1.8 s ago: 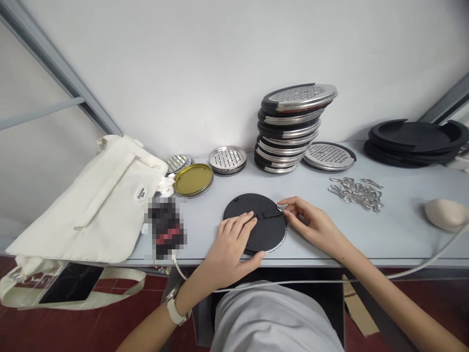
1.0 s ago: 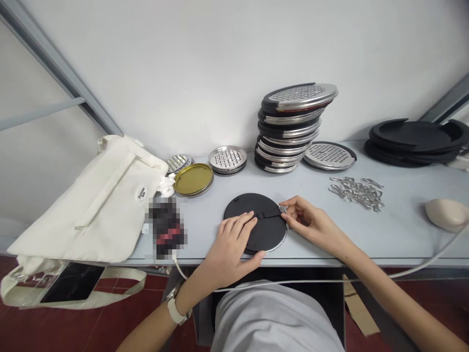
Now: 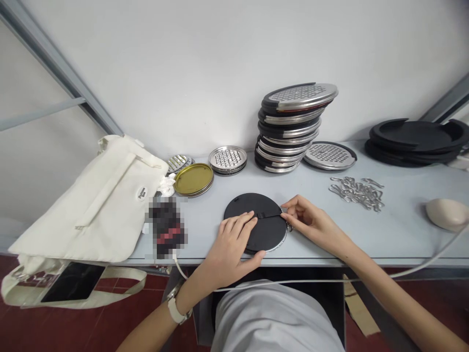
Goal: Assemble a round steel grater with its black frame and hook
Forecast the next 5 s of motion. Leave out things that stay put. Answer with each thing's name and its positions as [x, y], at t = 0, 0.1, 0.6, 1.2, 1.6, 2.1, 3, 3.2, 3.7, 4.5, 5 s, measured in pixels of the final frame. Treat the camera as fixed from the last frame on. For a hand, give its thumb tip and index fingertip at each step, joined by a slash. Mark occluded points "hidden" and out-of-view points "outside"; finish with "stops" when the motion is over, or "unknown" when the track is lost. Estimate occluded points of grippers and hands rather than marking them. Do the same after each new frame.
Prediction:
small metal hook: [284, 214] [284, 214] [284, 212] [285, 213] [283, 210] [284, 211] [282, 210] [281, 209] [270, 201] [271, 195] [273, 202]
left hand: [263, 253]/[262, 222] [263, 253]/[262, 221] [263, 252]/[262, 222] [263, 252]/[262, 222] [263, 252]/[262, 222] [263, 252]/[262, 222] [267, 252]/[263, 224] [266, 251]/[263, 225] [277, 242]/[264, 220] [273, 259]/[271, 218] [269, 265]/[271, 226]
right hand: [284, 215]/[284, 210] [284, 214]/[282, 208] [286, 212]/[279, 207] [286, 210]/[281, 207] [286, 211]/[280, 207] [285, 213]/[281, 208] [283, 214]/[279, 212] [283, 213]/[277, 210] [276, 202]/[266, 200] [274, 194]/[273, 200] [271, 200]/[282, 213]

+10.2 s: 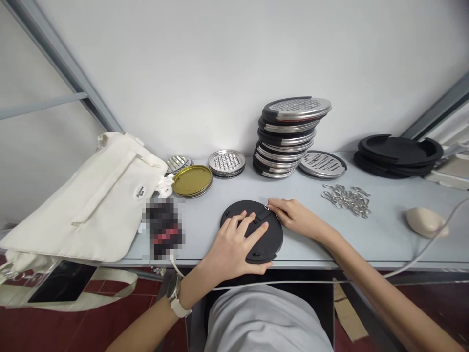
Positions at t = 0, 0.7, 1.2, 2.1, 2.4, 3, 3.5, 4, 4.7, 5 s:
right hand: [270, 208]/[276, 218] [272, 208]/[280, 217] [272, 208]/[278, 216] [269, 204]/[271, 209] [267, 203]/[271, 209] [267, 204]/[275, 211] [268, 206]/[280, 211] stops

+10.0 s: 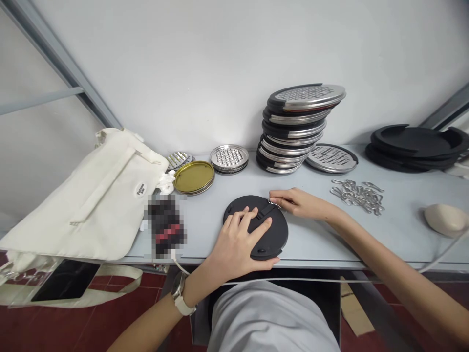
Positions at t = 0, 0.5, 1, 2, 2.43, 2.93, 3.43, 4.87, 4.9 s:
round black frame with steel grater: [255, 227] [256, 227] [256, 228] [256, 227] [255, 228] [253, 220] hidden [245, 214] [246, 215]
small metal hook: [272, 202] [271, 202] [273, 202] [275, 199] [278, 200] [273, 197] [276, 192] [276, 199] [276, 199]
left hand: [278, 261]/[272, 220] [277, 261]/[272, 219] [277, 261]/[272, 220] [275, 261]/[273, 220] [267, 264]/[270, 222] [258, 232]/[268, 220] unknown
right hand: [272, 201]/[280, 210] [272, 201]/[283, 209] [272, 202]/[283, 211] [277, 200]/[285, 209] [281, 199]/[286, 207] [278, 198]/[277, 203] [279, 194]/[276, 198] [280, 201]/[273, 198] [280, 201]/[273, 198]

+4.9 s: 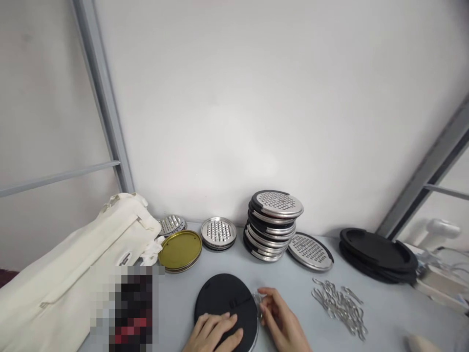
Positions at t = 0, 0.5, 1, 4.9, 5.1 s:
small metal hook: [258, 299] [252, 293] stops
left hand: [231, 339]/[240, 331] outside/[245, 339] outside/[244, 344] unknown
right hand: [261, 304]/[256, 295] [255, 296]/[246, 286] [256, 303]/[245, 288] stops

